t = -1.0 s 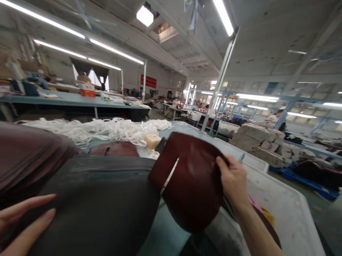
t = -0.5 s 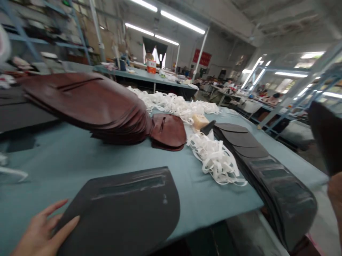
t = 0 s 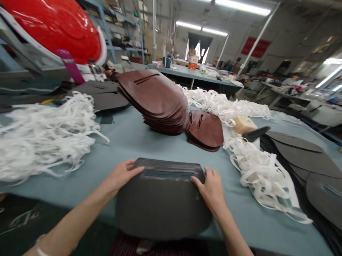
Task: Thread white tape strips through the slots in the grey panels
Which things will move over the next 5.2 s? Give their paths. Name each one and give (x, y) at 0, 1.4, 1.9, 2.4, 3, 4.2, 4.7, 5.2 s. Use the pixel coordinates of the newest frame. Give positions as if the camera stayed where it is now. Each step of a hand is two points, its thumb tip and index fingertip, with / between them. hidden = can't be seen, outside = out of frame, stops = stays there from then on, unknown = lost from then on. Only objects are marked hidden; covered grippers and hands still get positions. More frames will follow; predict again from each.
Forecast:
grey slotted panel with brown backing: (163, 199) (157, 213) (166, 196) (166, 202) stops
white tape strip: hidden hidden hidden hidden (240, 176) (172, 177) (175, 176) (172, 175)
left hand: (145, 167)/(143, 163) (127, 186)/(131, 187) unknown
right hand: (198, 175)/(205, 168) (203, 202)/(197, 191) (200, 198)/(202, 185) (266, 184)/(263, 180) (258, 181)/(248, 164) (197, 182)/(198, 189) (202, 180)/(202, 187) (204, 181)/(203, 187)

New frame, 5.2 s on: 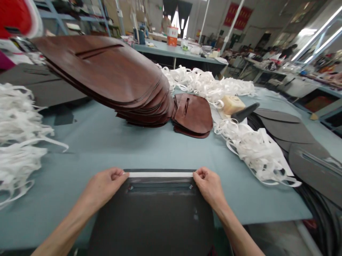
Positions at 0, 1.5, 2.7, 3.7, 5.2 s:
white tape strip: (160, 174) (172, 178) (164, 178) stops
white tape strip: hidden hidden hidden (60, 172) (162, 195)
left hand: (128, 173)/(122, 180) (129, 186)/(139, 174) (56, 154)/(57, 139) (26, 156)/(38, 141) (123, 194)/(126, 198)
right hand: (196, 173)/(196, 179) (144, 181)/(140, 178) (168, 180)/(163, 179) (87, 175)/(95, 181) (192, 197)/(194, 203)

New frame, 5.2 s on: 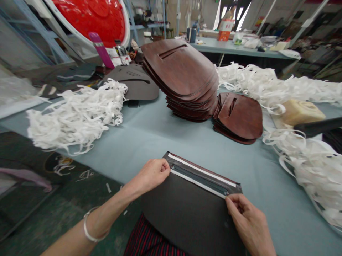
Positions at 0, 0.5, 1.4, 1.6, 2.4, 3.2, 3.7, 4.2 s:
white tape strip: (197, 183) (200, 184) (197, 180) (196, 181) (177, 166) (182, 178) (182, 174) (181, 169)
left hand: (167, 169)/(168, 173) (170, 170)/(171, 171) (180, 190)/(196, 181) (176, 178)/(182, 169) (163, 160)/(163, 155) (165, 164)/(172, 160) stops
right hand: (227, 198)/(227, 205) (230, 198)/(230, 206) (224, 199)/(214, 189) (215, 191)/(207, 194) (194, 175)/(195, 180) (210, 207)/(201, 193) (201, 186)/(195, 180) (192, 186)/(188, 178)

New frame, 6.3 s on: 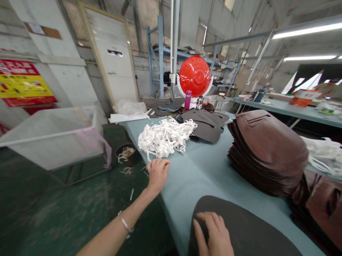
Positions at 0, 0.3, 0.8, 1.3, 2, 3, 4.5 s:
grey slotted panel with brown backing: (243, 231) (238, 237) stops
white tape strip: hidden hidden (172, 160) (265, 242) outside outside (218, 238)
left hand: (168, 165)/(170, 165) (167, 166)/(169, 165) (161, 156)/(166, 152) (189, 196)/(189, 180) (223, 236)/(220, 247) (189, 215)/(186, 219) (198, 243)/(209, 225)
right hand: (198, 220)/(196, 219) (177, 162)/(174, 168) (172, 164)/(174, 170) (269, 238)/(275, 249) outside outside outside

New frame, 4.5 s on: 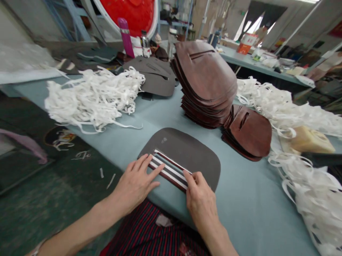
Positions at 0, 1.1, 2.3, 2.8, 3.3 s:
grey slotted panel with brown backing: (182, 160) (182, 160) (184, 165) outside outside
white tape strip: (170, 170) (185, 176) (178, 179) hidden hidden
left hand: (156, 180)/(163, 165) (154, 167)/(155, 154) (155, 168)/(162, 162) unknown
right hand: (191, 185)/(185, 174) (164, 159)/(159, 159) (197, 207)/(194, 199) (325, 247)/(328, 234) outside

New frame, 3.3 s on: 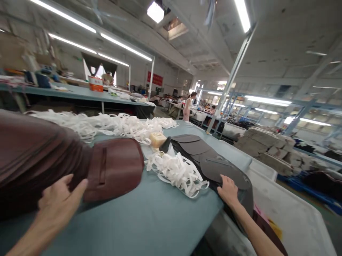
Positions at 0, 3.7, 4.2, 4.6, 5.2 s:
left hand: (86, 177)/(74, 176) outside unknown
right hand: (223, 186)/(222, 175) outside/(120, 250) (145, 230)/(146, 219) (174, 184)/(171, 183) (170, 188)/(169, 182)

